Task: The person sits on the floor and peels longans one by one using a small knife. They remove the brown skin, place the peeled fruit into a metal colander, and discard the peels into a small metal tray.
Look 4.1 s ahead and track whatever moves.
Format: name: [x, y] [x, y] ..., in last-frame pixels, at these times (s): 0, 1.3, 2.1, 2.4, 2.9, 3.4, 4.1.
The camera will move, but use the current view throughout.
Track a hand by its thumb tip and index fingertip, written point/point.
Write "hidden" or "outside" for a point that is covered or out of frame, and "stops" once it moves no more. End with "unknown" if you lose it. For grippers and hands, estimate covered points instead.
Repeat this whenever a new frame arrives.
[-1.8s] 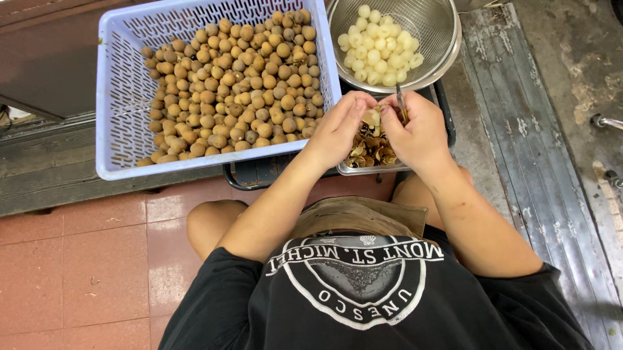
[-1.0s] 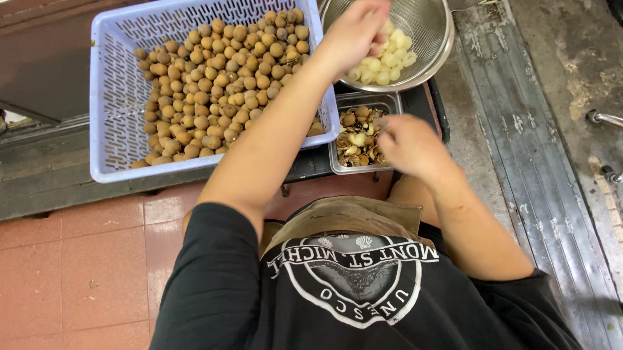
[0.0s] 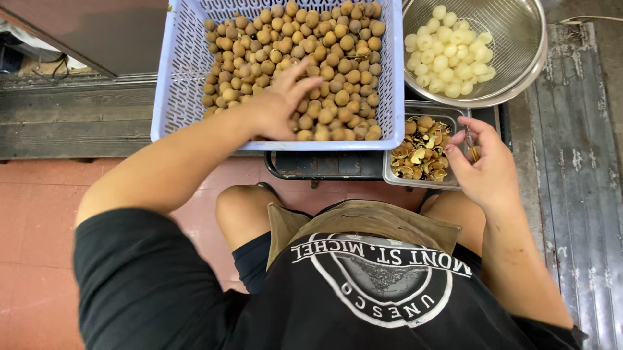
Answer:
small metal knife: [470, 144] [400, 151] [439, 164] [438, 168] [419, 161] hidden hidden
longan: hidden hidden hidden hidden [304, 82] [393, 121] [399, 126]
left hand: [289, 138]/[319, 80] [315, 61]/[280, 43] [227, 106]/[238, 99] [229, 105]/[234, 96] [300, 87]/[311, 63] [388, 122]/[400, 106] [396, 130]/[405, 117]
right hand: [450, 149]/[461, 123] [380, 156]/[381, 136] [430, 171]/[428, 142] [428, 176]/[426, 145] [426, 170]/[414, 156] [424, 151]/[410, 119] [425, 147]/[406, 121]

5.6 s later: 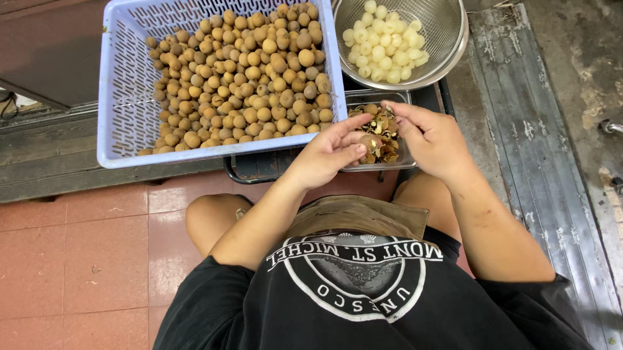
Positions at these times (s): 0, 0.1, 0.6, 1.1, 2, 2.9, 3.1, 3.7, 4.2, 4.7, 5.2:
small metal knife: [393, 118] [389, 125] [377, 128] [390, 140] [374, 129] [369, 137] [374, 130] [365, 137] [365, 132] [369, 138] [376, 132]
longan: [369, 144] [363, 137] [367, 131] [360, 127] [360, 121] [355, 134] [358, 129] [352, 137] [354, 134] [358, 133] [362, 129]
left hand: [361, 146]/[367, 116] [357, 139]/[362, 111] [359, 138]/[355, 103] [357, 136]/[363, 113] [360, 134]/[356, 110] [348, 124]/[361, 125] [354, 112]/[365, 125] [360, 99]/[360, 140] [357, 106]/[348, 141] [359, 107]/[357, 132] [362, 107]/[363, 137]
right hand: [395, 122]/[383, 105] [394, 129]/[383, 115] [380, 134]/[367, 121] [393, 148]/[386, 117] [378, 139]/[376, 133] [374, 149]/[383, 145] [380, 139]/[389, 135] [373, 143]/[383, 142] [376, 139]/[378, 136] [376, 133]/[374, 150] [384, 129]/[380, 143]

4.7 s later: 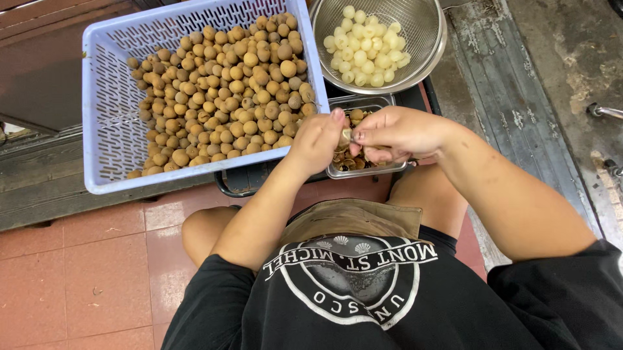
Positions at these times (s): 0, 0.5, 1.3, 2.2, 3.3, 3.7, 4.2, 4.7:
small metal knife: [353, 142] [360, 136] [375, 118] [361, 128] hidden hidden hidden hidden
longan: [345, 137] [349, 133] [347, 125] [350, 115] [352, 131] [354, 127] [398, 49] hidden
left hand: [340, 113]/[342, 137] [345, 112]/[349, 141] [346, 133]/[351, 111] [341, 122]/[343, 104] [337, 127]/[343, 120] [345, 120]/[355, 123] [290, 102]/[291, 92] [184, 128]/[178, 123]
right hand: [360, 137]/[359, 153] [368, 132]/[365, 146] [361, 126]/[358, 120] [371, 138]/[360, 105] [364, 138]/[349, 116] [362, 131]/[350, 114] [405, 51]/[410, 25] [409, 47]/[411, 33]

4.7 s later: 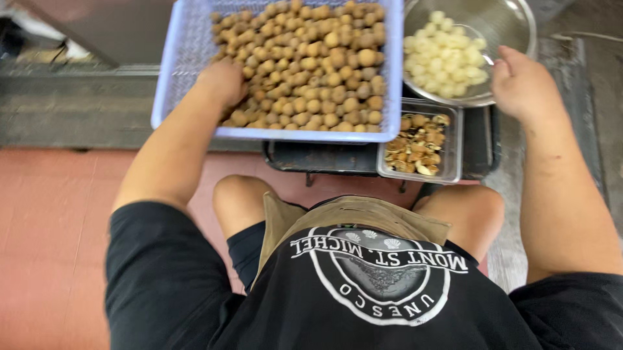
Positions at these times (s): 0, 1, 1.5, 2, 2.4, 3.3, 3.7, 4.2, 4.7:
small metal knife: hidden [424, 146] [445, 123] [467, 101] [423, 150] [431, 136] [430, 133] [425, 135] [427, 129]
longan: hidden [404, 130] [406, 127] [408, 134] [409, 139] [417, 123] [420, 123] [416, 133] [413, 125]
left hand: [242, 89]/[237, 82] [398, 117]/[414, 124] [402, 116]/[413, 121] [406, 142]/[405, 153] [411, 120]/[405, 140] [408, 121]/[427, 112] [418, 125]/[429, 109] [414, 125]/[423, 127] [423, 96]/[414, 136]
right hand: [499, 62]/[505, 48] [431, 153]/[410, 120] [428, 140]/[413, 114] [463, 115]/[457, 97] [433, 156]/[423, 123] [437, 149]/[437, 141] [435, 144]/[434, 138] [428, 149]/[435, 142] [432, 143]/[439, 140]

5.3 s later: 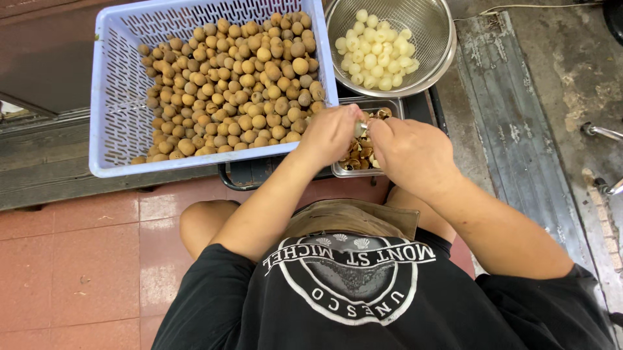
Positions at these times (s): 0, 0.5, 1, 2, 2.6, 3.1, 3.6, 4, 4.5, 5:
small metal knife: [364, 126] [368, 125] [373, 141] [388, 126] [374, 118] [396, 106] [393, 124] [406, 114] [389, 136] [402, 99]
longan: [358, 128] [359, 126] [361, 137] [356, 123] [357, 120] [367, 122] [360, 113] [364, 120] [359, 112] [365, 126]
left hand: [355, 105]/[361, 117] [358, 103]/[351, 125] [363, 118]/[350, 141] [355, 122]/[356, 122] [356, 124]/[361, 107] [357, 119]/[371, 113] [359, 120]/[360, 100] [354, 120]/[367, 107] [352, 121]/[355, 100] [362, 134]/[363, 112]
right hand: [375, 136]/[379, 136] [376, 132]/[378, 130] [376, 142]/[378, 154] [381, 130]/[384, 135] [370, 120]/[368, 111] [384, 110]/[384, 107] [377, 128]/[372, 114] [385, 120]/[385, 120] [381, 148]/[386, 118] [381, 137]/[368, 109]

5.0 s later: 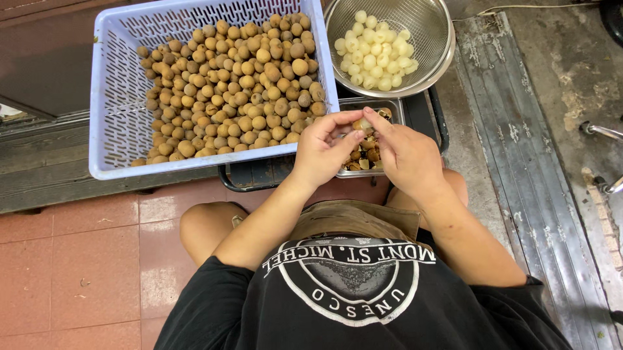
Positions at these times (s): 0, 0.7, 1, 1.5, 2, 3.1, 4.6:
small metal knife: [399, 99] [414, 51] [430, 99] [405, 130] [353, 155] hidden [375, 138]
longan: [363, 126] [386, 34] hidden hidden hidden hidden hidden
longan: hidden hidden hidden hidden [250, 89] [337, 122] [363, 140]
left hand: [360, 135]/[361, 113] [339, 135]/[346, 118] [154, 101]/[145, 97] [179, 116]/[171, 102] [239, 96]/[247, 78] [337, 124]/[341, 115] [352, 138]/[359, 131]
right hand: [379, 138]/[366, 110] [418, 53]/[425, 24] [437, 108]/[434, 84] [412, 143]/[406, 117] [361, 161]/[349, 151] [363, 131]/[342, 110] [375, 138]/[361, 123]

